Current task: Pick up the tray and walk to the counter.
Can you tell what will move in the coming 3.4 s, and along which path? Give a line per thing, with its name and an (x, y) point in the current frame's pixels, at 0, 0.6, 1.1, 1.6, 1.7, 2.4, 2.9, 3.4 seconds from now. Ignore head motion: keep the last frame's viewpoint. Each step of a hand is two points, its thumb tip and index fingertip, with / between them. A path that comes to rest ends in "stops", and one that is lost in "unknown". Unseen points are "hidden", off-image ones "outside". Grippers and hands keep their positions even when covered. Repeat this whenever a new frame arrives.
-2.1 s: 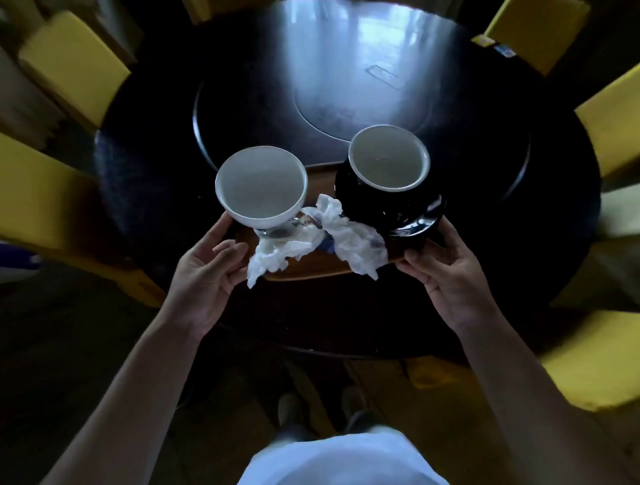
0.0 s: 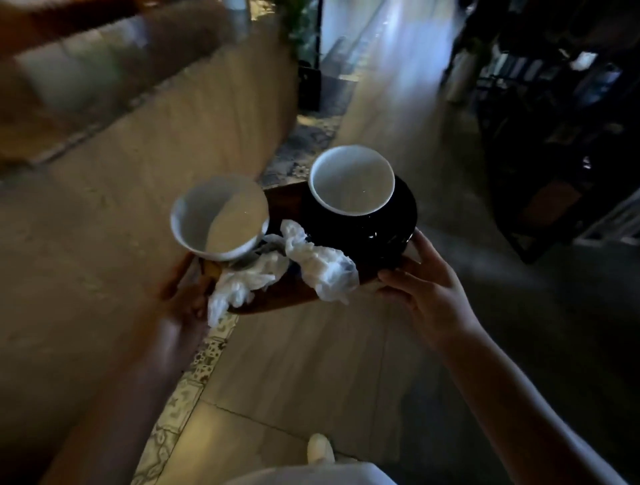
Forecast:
wooden tray with cups and crumpled napkins: (300, 248) (4, 231) outside outside outside outside outside outside
left hand: (207, 279)/(208, 249) outside outside outside outside outside outside outside
right hand: (384, 278)/(401, 223) (121, 225)/(107, 184) outside outside outside outside outside outside

